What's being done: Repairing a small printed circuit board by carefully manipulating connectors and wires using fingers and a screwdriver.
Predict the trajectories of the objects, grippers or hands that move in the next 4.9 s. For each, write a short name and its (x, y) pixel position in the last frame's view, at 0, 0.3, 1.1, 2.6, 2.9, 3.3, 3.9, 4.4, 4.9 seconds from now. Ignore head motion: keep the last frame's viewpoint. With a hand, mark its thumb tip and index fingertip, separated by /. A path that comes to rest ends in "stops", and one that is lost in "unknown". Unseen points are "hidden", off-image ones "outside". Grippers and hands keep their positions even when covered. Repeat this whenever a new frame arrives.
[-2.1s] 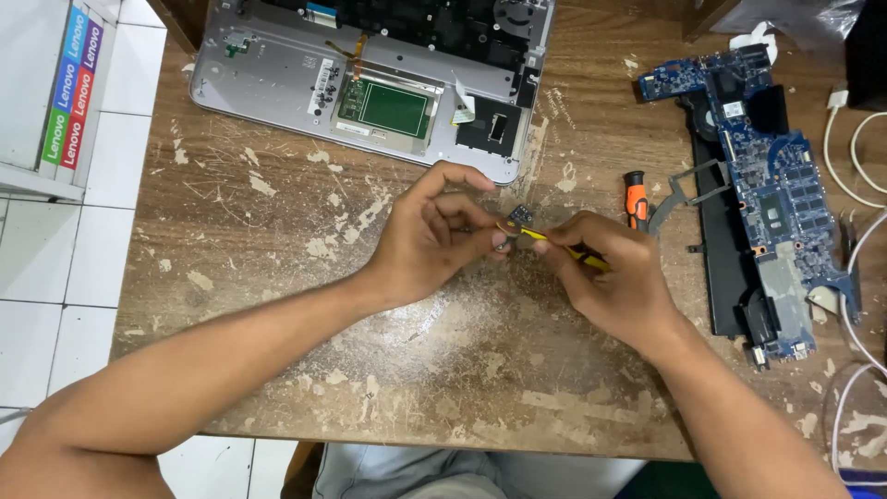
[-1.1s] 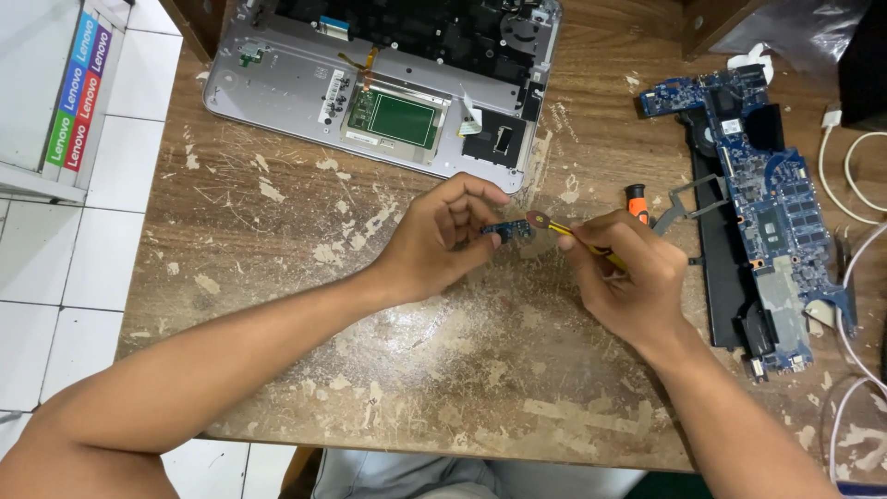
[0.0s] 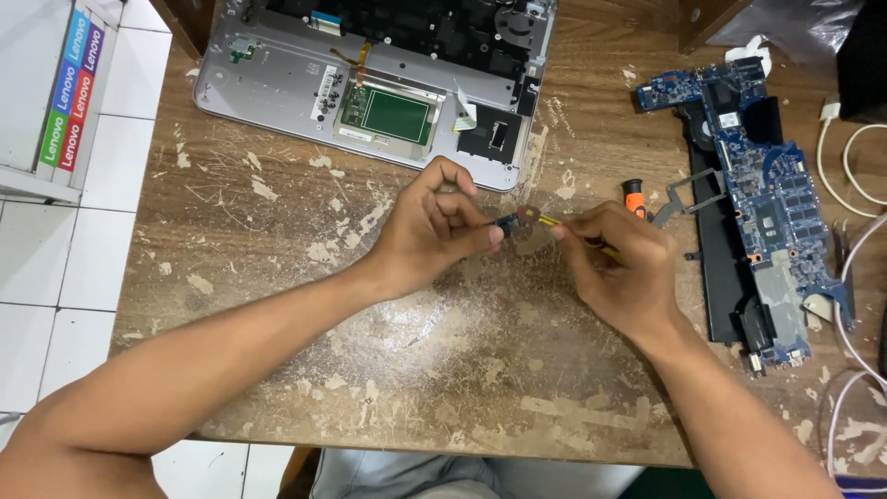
small blue circuit board: (506, 222) (507, 211) (509, 217) (513, 225) (515, 225) (517, 229) (513, 219) (515, 217) (497, 190)
yellow-handled small tool: (563, 227) (572, 230) (586, 225) (558, 231) (558, 230) (553, 237) (568, 222) (584, 220) (568, 239)
left hand: (496, 238)/(476, 196) (491, 226)/(480, 198) (490, 232)/(506, 211) (498, 241)/(510, 229) (501, 243)/(510, 229) (502, 244)/(510, 231) (498, 236)/(497, 191) (497, 233)/(489, 195) (481, 206)/(471, 178)
right hand: (558, 227)/(567, 236) (566, 228)/(576, 238) (579, 217)/(593, 237) (569, 227)/(569, 247) (572, 226)/(570, 246) (552, 234)/(560, 247) (573, 222)/(579, 236) (580, 215)/(591, 230) (561, 242)/(568, 250)

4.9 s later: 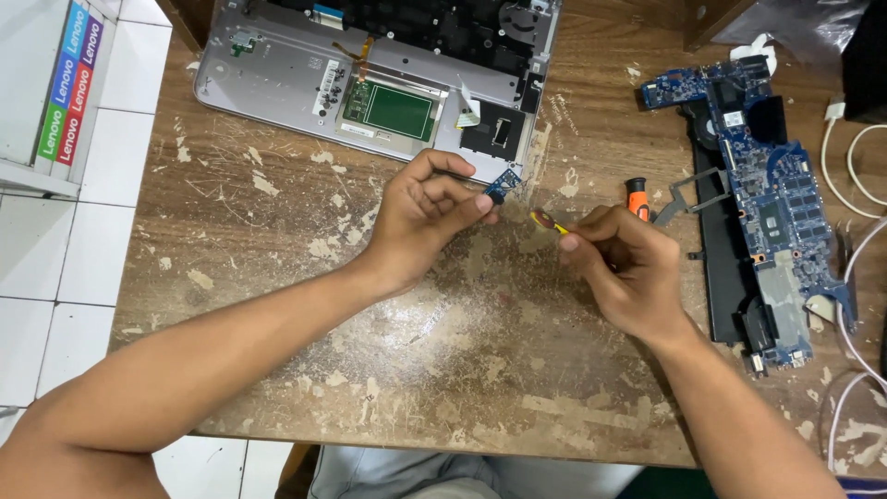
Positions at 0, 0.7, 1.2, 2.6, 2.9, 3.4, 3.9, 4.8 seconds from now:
small blue circuit board: (500, 187) (518, 219) (521, 223) (514, 222) (515, 220) (512, 222) (543, 207) (529, 200)
yellow-handled small tool: (571, 237) (551, 243) (553, 243) (558, 233) (558, 231) (581, 215) (583, 214) (566, 225)
left hand: (484, 203)/(474, 175) (497, 232)/(482, 199) (500, 234)/(481, 218) (497, 233)/(487, 208) (495, 231)/(487, 205) (486, 225)/(481, 203) (526, 182)/(516, 168) (533, 189)/(526, 181)
right hand: (564, 240)/(572, 248) (544, 246)/(555, 255) (543, 242)/(555, 253) (558, 231)/(562, 241) (558, 230)/(565, 238) (574, 212)/(581, 221) (573, 217)/(580, 227) (564, 236)/(566, 242)

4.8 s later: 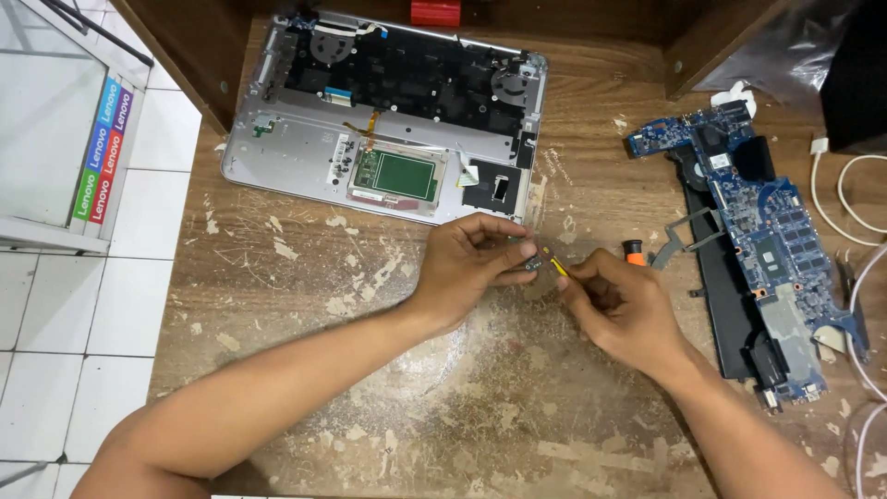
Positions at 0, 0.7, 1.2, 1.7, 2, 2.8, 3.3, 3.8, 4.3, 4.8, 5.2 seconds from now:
small blue circuit board: (528, 255) (537, 263) (526, 241) (555, 286) (524, 241) (531, 245) (536, 250) (532, 244) (554, 280) (534, 240) (551, 268)
yellow-handled small tool: (565, 274) (566, 281) (581, 270) (585, 269) (567, 276) (582, 267) (587, 265) (589, 265) (587, 264) (595, 272) (593, 274)
left hand: (530, 246)/(524, 237) (538, 281)/(534, 255) (528, 256)/(522, 232) (548, 304)/(544, 281) (530, 263)/(518, 242) (534, 262)/(524, 241) (538, 269)/(533, 250) (534, 257)/(525, 237) (545, 298)/(556, 274) (533, 260)/(537, 241) (542, 288)/(550, 273)
right hand: (564, 285)/(567, 290) (559, 282)/(566, 295) (581, 269)/(581, 280) (583, 267)/(582, 277) (566, 280)/(565, 285) (581, 266)/(577, 276) (585, 265)/(582, 276) (586, 266)/(584, 271) (582, 261)/(585, 270) (592, 266)/(598, 283) (591, 272)/(597, 287)

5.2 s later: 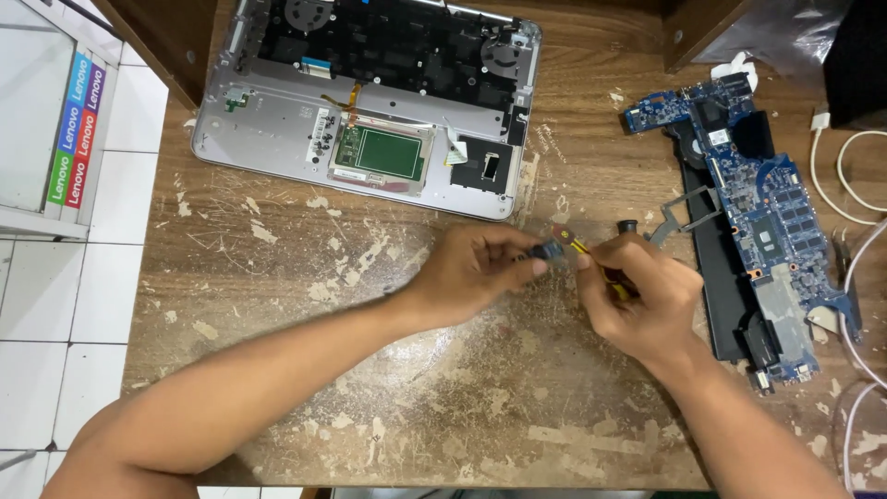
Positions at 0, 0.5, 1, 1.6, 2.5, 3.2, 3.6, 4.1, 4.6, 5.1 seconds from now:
small blue circuit board: (545, 251) (537, 239) (532, 237) (540, 236) (536, 235) (539, 238) (538, 238) (529, 221) (529, 225) (535, 234)
yellow-handled small tool: (588, 256) (580, 254) (567, 256) (566, 258) (569, 257) (569, 259) (569, 259) (568, 254) (588, 251) (570, 254)
left hand: (535, 272)/(544, 256) (533, 262)/(540, 244) (529, 259)/(536, 239) (535, 261)/(541, 245) (532, 257)/(537, 239) (532, 261)/(539, 244) (533, 261)/(538, 245) (526, 245)/(530, 227) (530, 248)/(532, 229) (533, 258)/(537, 240)
right hand: (585, 254)/(591, 270) (577, 253)/(578, 265) (563, 255)/(564, 268) (563, 258)/(568, 270) (565, 263)/(564, 273) (564, 260)/(569, 268) (567, 258)/(571, 266) (565, 255)/(569, 265) (576, 247)/(586, 262) (565, 254)/(568, 265)

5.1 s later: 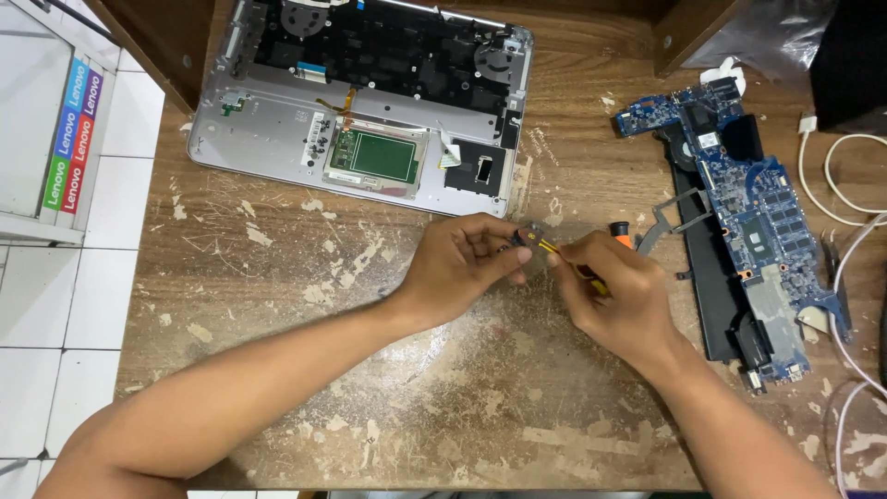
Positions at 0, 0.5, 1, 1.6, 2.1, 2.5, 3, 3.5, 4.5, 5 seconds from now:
small blue circuit board: (525, 236) (527, 239) (524, 236) (520, 228) (520, 233) (524, 232) (525, 232) (515, 228) (510, 215) (522, 239)
yellow-handled small tool: (561, 255) (570, 250) (565, 257) (566, 257) (562, 250) (583, 253) (568, 261) (567, 245) (573, 250) (567, 254)
left hand: (524, 259)/(528, 241) (522, 263)/(528, 246) (525, 258)/(529, 237) (522, 251)/(523, 230) (523, 256)/(524, 237) (522, 255)/(526, 237) (522, 253)/(529, 240) (516, 248)/(521, 230) (510, 233)/(515, 219) (524, 256)/(530, 240)
right hand: (556, 254)/(559, 266) (569, 250)/(569, 264) (563, 254)/(569, 270) (567, 256)/(564, 266) (576, 252)/(567, 266) (575, 250)/(584, 270) (560, 256)/(567, 268) (564, 246)/(569, 253) (567, 247)/(576, 257) (559, 252)/(567, 265)

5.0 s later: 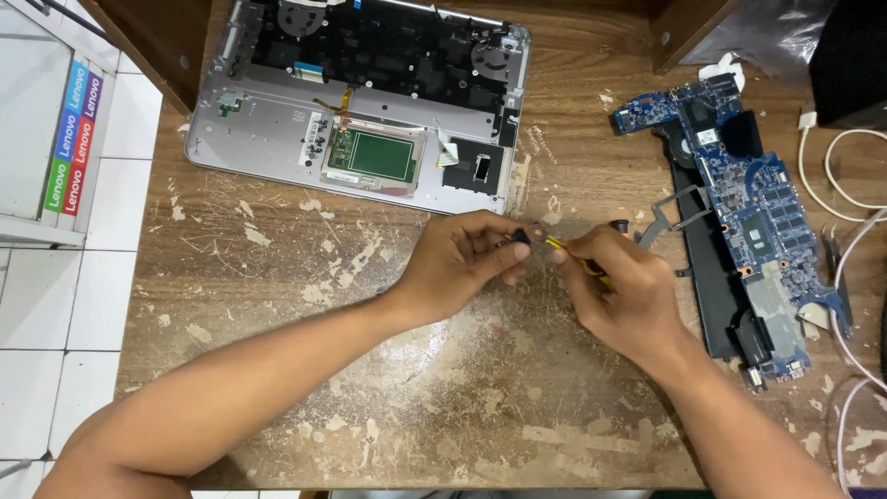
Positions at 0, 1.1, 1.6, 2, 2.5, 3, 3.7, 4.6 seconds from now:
small blue circuit board: (523, 237) (519, 225) (532, 250) (514, 214) (528, 248) (523, 236) (527, 243) (535, 235)
left hand: (524, 254)/(531, 238) (510, 230)/(517, 220) (528, 266)/(532, 247) (510, 229)/(513, 211) (520, 265)/(524, 250) (524, 247)/(526, 241) (514, 266)/(529, 250) (523, 255)/(535, 243)

